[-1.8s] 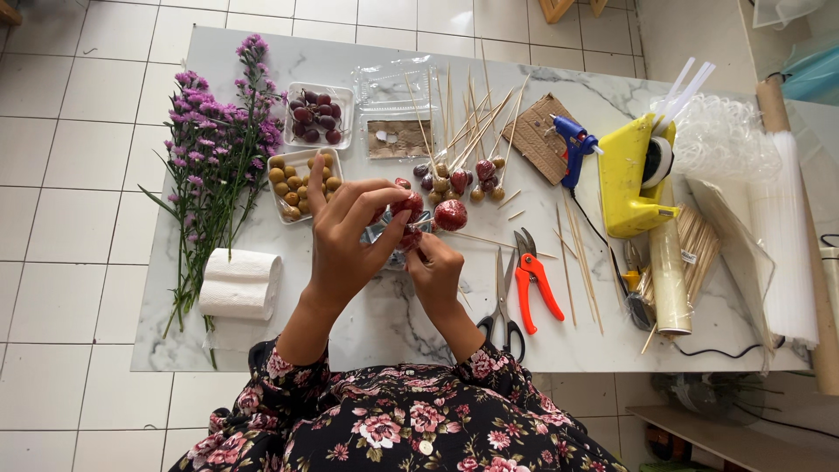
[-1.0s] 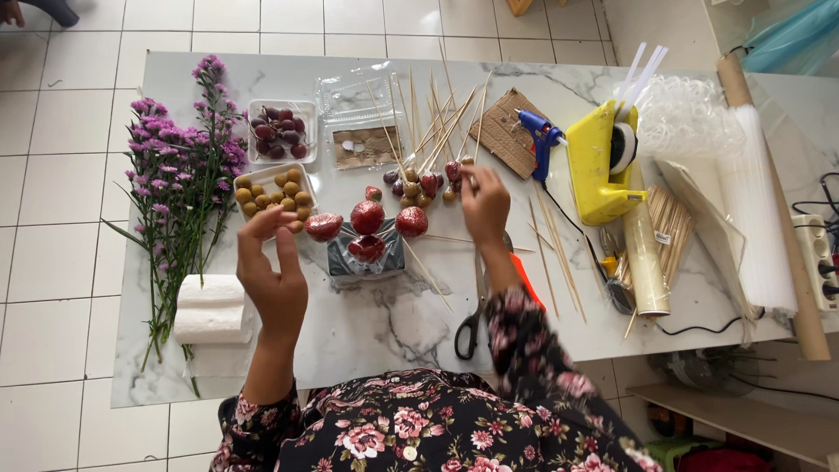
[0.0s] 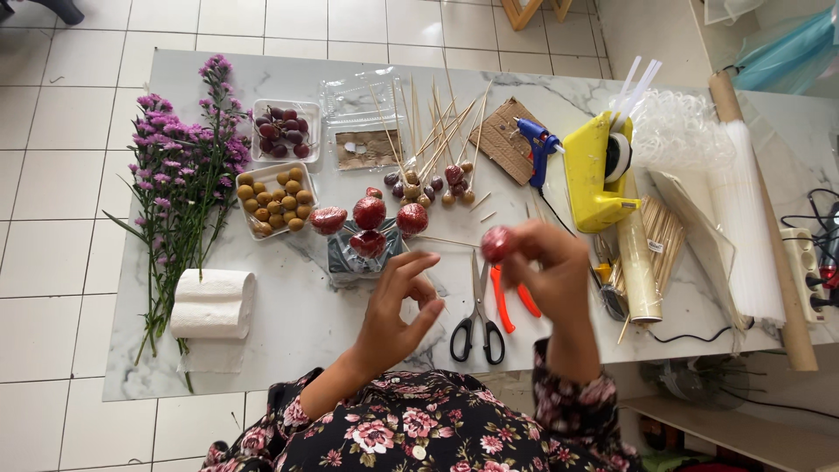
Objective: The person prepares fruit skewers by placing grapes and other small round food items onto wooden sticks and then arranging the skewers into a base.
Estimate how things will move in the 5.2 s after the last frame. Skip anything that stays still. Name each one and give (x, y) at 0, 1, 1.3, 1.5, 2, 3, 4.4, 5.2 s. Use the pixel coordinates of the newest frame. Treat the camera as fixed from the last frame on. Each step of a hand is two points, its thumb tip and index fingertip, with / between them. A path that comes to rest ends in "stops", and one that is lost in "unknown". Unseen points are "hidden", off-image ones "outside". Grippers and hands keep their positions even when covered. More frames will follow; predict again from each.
orange pruning shears: (506, 283) (506, 283) (503, 277) (503, 277) (499, 317) (463, 327) (480, 283) (483, 290)
wrapped strawberry skewer: (498, 244) (336, 263) (339, 258) (340, 255) (327, 269) (349, 277) (324, 268) (332, 268)
left hand: (439, 298)/(435, 260) (346, 272)/(350, 263) (349, 267)/(357, 264) (349, 265)/(358, 264) (344, 272)/(356, 276) (368, 278)/(379, 281) (327, 252)/(341, 269) (335, 253)/(347, 260)
right hand: (494, 251)/(496, 245) (369, 292)/(367, 284) (478, 297)/(507, 272) (483, 300)/(521, 276) (494, 339)/(484, 301) (453, 341)/(448, 332) (468, 291)/(485, 263) (449, 288)/(452, 267)

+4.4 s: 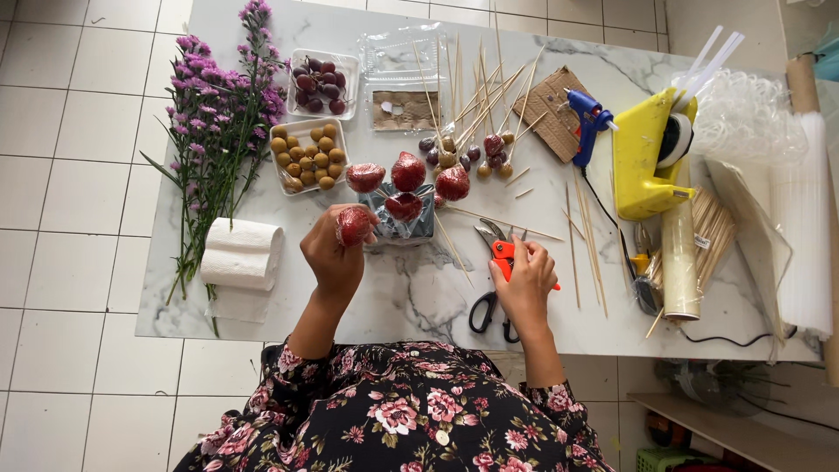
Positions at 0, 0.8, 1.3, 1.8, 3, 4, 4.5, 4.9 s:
orange pruning shears: (507, 258) (512, 265) (509, 262) (509, 262) (509, 262) (506, 260) (521, 302) (537, 287)
wrapped strawberry skewer: (354, 224) (361, 225) (366, 217) stops
wrapped strawberry skewer: hidden hidden hidden hidden (483, 187) (500, 228) (526, 169) (528, 158)
left hand: (357, 208)/(370, 228) (365, 210)/(377, 220) (367, 207)/(377, 223) (372, 205)/(377, 224) (355, 227)/(337, 205) (487, 248)/(495, 247) (550, 210)/(544, 214) (545, 207)/(543, 209)
right hand: (493, 266)/(514, 239) (475, 260)/(481, 239) (383, 233)/(387, 224) (385, 228)/(388, 225) (506, 208)/(506, 205) (502, 278)/(522, 251) (507, 301)/(506, 283) (521, 278)/(518, 287)

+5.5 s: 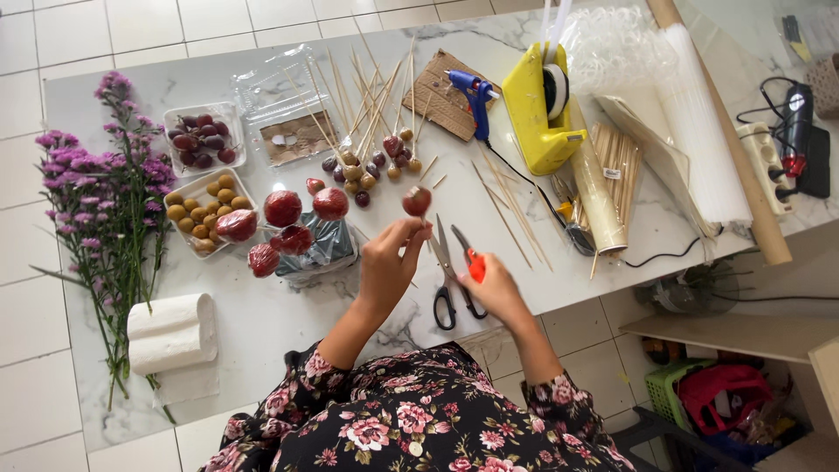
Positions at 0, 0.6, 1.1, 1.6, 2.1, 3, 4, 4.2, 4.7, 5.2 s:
orange pruning shears: (475, 265) (453, 226) (453, 226) (453, 226) (453, 226) (453, 226) (453, 226) (453, 226) (456, 228) (465, 221)
wrapped strawberry skewer: (417, 201) (360, 255) (363, 223) (353, 230) (342, 233) (338, 234) stops
wrapped strawberry skewer: (393, 146) (393, 146) (393, 146) (393, 146) (393, 146) (393, 146) (453, 133) (517, 203) (360, 255) (384, 215)
left hand: (428, 229)/(426, 229) (358, 264)/(359, 265) (272, 275)/(258, 278) (286, 251)/(278, 253) (289, 250)/(280, 255) (292, 246)/(281, 253) (293, 307)/(284, 302) (398, 300)/(394, 252) (358, 284)/(368, 282) (382, 253)/(391, 255)
right hand: (456, 283)/(472, 266) (365, 268)/(368, 263) (332, 234)/(328, 238) (330, 239)/(327, 241) (324, 241)/(325, 243) (328, 239)/(333, 241) (453, 138)/(437, 120) (515, 194)/(495, 193) (436, 256)/(458, 225) (453, 243)/(476, 213)

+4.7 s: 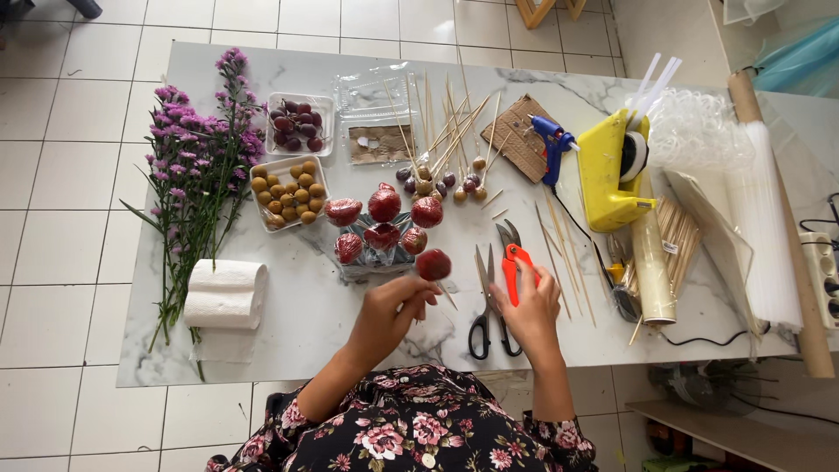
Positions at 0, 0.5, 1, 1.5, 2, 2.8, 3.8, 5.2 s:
orange pruning shears: (515, 262) (518, 257) (503, 335) (539, 310) (533, 326) (528, 282) stops
wrapped strawberry skewer: (433, 265) (464, 234) (486, 159) (487, 173) (498, 179) hidden (334, 161) (341, 196)
left hand: (427, 291)/(437, 292) (454, 268)/(462, 272) (499, 203)/(514, 213) (511, 211)/(525, 219) (531, 266)/(547, 253) (263, 227)/(277, 229) (353, 207)/(364, 219) (354, 228)/(356, 229)
right hand: (492, 284)/(518, 259) (501, 276)/(530, 252) (485, 344)/(484, 333) (525, 307)/(521, 302) (514, 316)/(512, 331) (510, 288)/(542, 266) (448, 264)/(466, 238) (462, 184)/(454, 176)

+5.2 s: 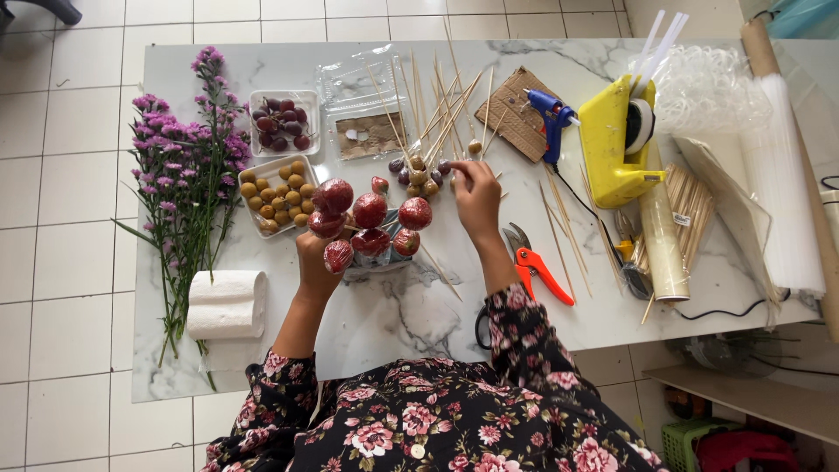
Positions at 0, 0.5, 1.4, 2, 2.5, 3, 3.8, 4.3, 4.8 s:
orange pruning shears: (528, 262) (528, 262) (528, 262) (528, 262) (528, 262) (528, 262) (533, 303) (540, 298) (530, 324)
wrapped strawberry skewer: (380, 185) (380, 184) (389, 178) (408, 165) (507, 170) (487, 212) (460, 128) (467, 143) (497, 187)
left hand: (350, 228)/(352, 230) (355, 221)/(353, 223) (352, 221)/(354, 218) (339, 228)/(322, 209) (338, 296)/(310, 280) (488, 268)/(490, 267) (501, 190)/(512, 201) (507, 207)/(518, 217) (522, 246)/(529, 257)
right hand: (457, 172)/(449, 165) (383, 194)/(389, 182) (427, 232)/(435, 236) (434, 237)/(437, 240) (481, 251)/(476, 253) (483, 279)/(483, 268) (502, 300)/(499, 288) (513, 290)/(508, 276) (503, 317)/(501, 336)

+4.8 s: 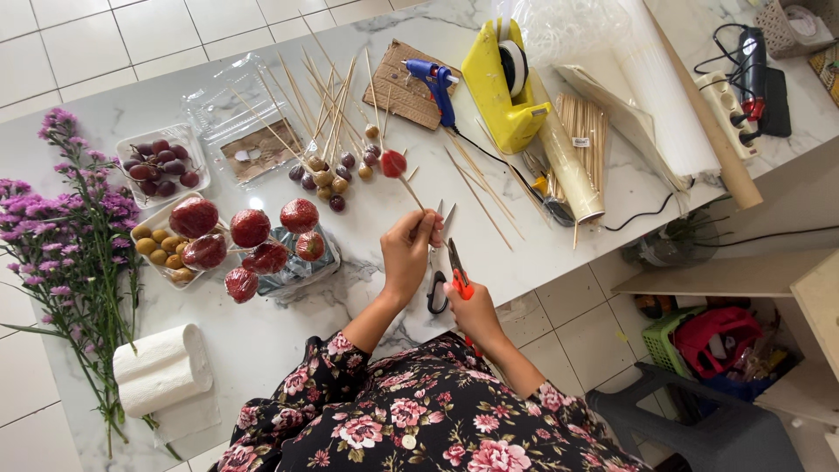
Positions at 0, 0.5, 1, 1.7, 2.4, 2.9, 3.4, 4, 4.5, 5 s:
orange pruning shears: (461, 285) (457, 217) (442, 225) stops
wrapped strawberry skewer: (392, 164) (406, 195) (380, 215) (397, 153) (306, 162) (291, 176) (286, 185) stops
left hand: (429, 214)/(439, 222) (400, 238)/(411, 239) (354, 247)/(353, 218) (173, 305)/(177, 292) (204, 274)/(211, 262) (231, 255)/(237, 253) (246, 248)/(246, 258) (247, 246)/(248, 258) (257, 273)/(256, 274) (266, 269)/(264, 277)
right hand: (444, 286)/(448, 304) (446, 232)/(467, 199) (358, 241)/(361, 241) (321, 214)/(321, 216) (295, 230)/(296, 230) (299, 233)/(297, 230) (294, 234)/(292, 234) (297, 237)/(299, 236) (302, 256)/(307, 251) (299, 251)/(309, 257)

